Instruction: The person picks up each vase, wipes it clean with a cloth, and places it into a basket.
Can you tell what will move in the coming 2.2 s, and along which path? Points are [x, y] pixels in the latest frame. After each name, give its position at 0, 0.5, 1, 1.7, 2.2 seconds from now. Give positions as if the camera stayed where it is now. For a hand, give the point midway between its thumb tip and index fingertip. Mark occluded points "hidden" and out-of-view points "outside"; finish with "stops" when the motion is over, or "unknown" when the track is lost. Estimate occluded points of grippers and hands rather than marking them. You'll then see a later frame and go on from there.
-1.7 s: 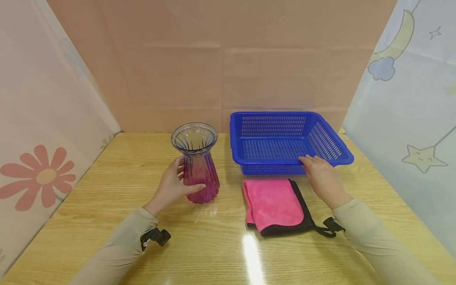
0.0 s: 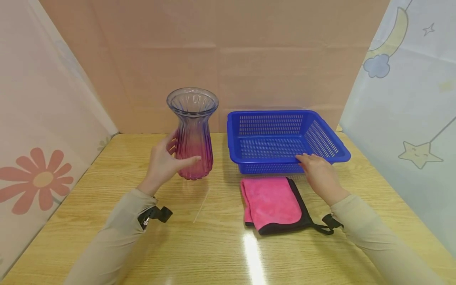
purple and pink glass vase: [194, 135] [194, 127] [199, 117] [214, 106] [231, 103]
left hand: [191, 142] [192, 133] [196, 125] [208, 115] [226, 111]

